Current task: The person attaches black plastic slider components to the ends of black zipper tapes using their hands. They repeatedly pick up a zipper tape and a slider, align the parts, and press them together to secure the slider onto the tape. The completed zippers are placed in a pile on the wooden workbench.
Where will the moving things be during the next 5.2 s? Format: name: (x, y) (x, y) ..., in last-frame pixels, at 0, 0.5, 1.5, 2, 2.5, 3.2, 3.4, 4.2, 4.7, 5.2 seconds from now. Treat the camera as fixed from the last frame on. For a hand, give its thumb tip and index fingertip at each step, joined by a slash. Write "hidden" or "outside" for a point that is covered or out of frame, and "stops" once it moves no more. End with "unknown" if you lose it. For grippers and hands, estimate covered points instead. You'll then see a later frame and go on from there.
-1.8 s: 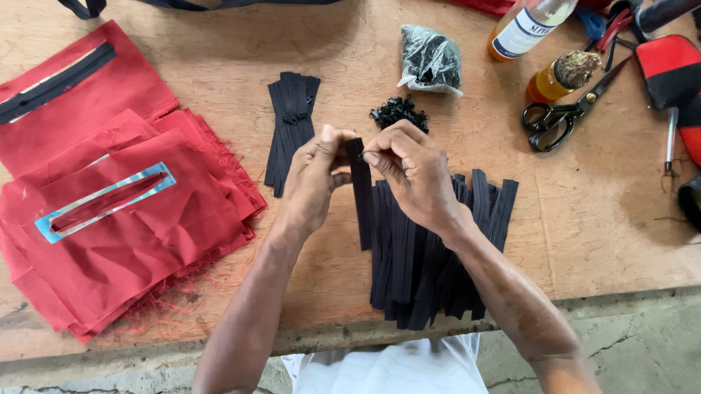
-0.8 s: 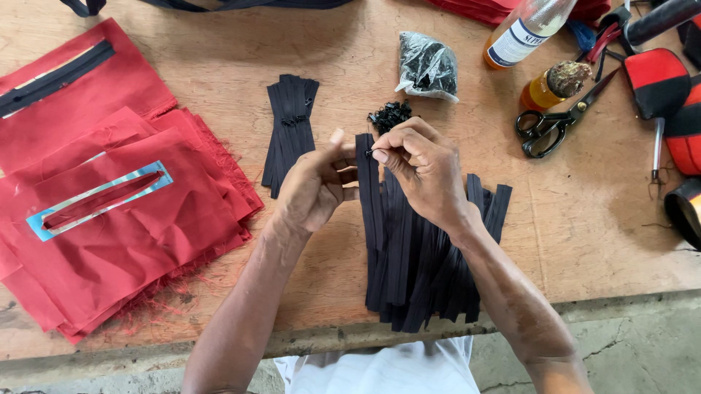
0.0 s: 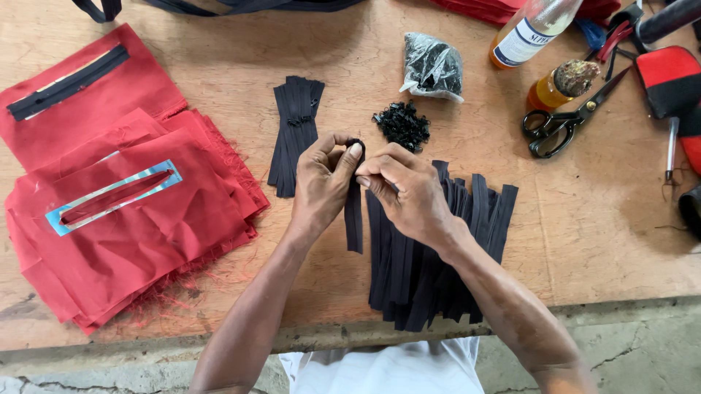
black zipper with slider: (354, 198) (308, 169) (307, 153) stops
black zipper tape: hidden hidden (402, 222) (397, 226) (381, 214) (376, 215) stops
small black zipper slider: hidden hidden hidden hidden hidden (408, 148) (407, 145) (378, 160) stops
left hand: (359, 146)/(362, 145) (300, 113)/(294, 89) (394, 184)/(395, 181) (378, 171)/(380, 180) (360, 163)/(365, 157) (366, 165)/(364, 153) (367, 163)/(361, 150) (374, 166)/(358, 147) (371, 161)/(352, 145) (370, 158)/(353, 144)
right hand: (358, 179)/(360, 173) (412, 183)/(396, 179) (401, 187)/(404, 169) (391, 182)/(400, 169) (420, 147)/(414, 144) (416, 150)/(411, 143) (409, 149)/(408, 140) (385, 159)/(381, 148) (381, 160)/(378, 148) (391, 149)/(387, 139)

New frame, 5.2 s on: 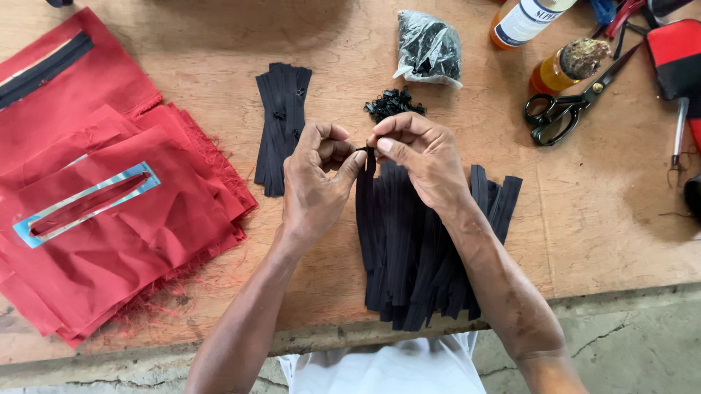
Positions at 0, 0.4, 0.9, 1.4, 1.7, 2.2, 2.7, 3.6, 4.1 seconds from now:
left hand: (363, 151)/(343, 136) (364, 152)/(344, 135) (364, 152)/(343, 133) (361, 150)/(343, 133) (357, 148)/(356, 133) (358, 150)/(359, 137) (360, 159)/(364, 144) stops
right hand: (385, 140)/(381, 129) (384, 140)/(383, 133) (378, 144)/(371, 132) (375, 151)/(368, 138) (389, 133)/(379, 116) (376, 150)/(371, 144) (380, 159)/(375, 159) stops

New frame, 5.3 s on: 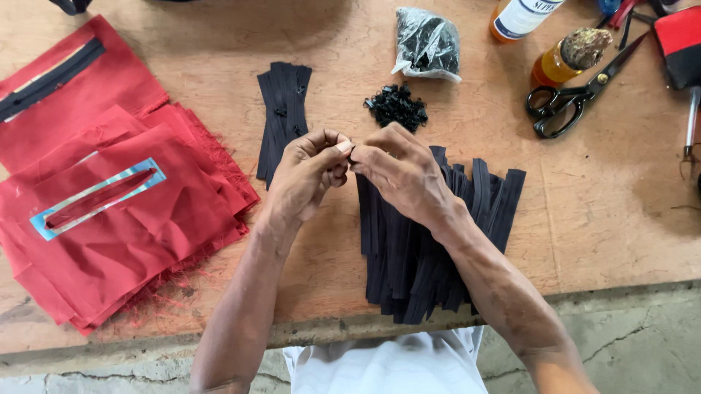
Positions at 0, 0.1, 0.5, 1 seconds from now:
left hand: (346, 143)/(349, 146) (346, 144)/(349, 147) (348, 135)/(349, 142) (320, 122)/(350, 137)
right hand: (351, 169)/(352, 154) (355, 169)/(354, 152) (364, 159)/(363, 155) (364, 149)/(365, 145)

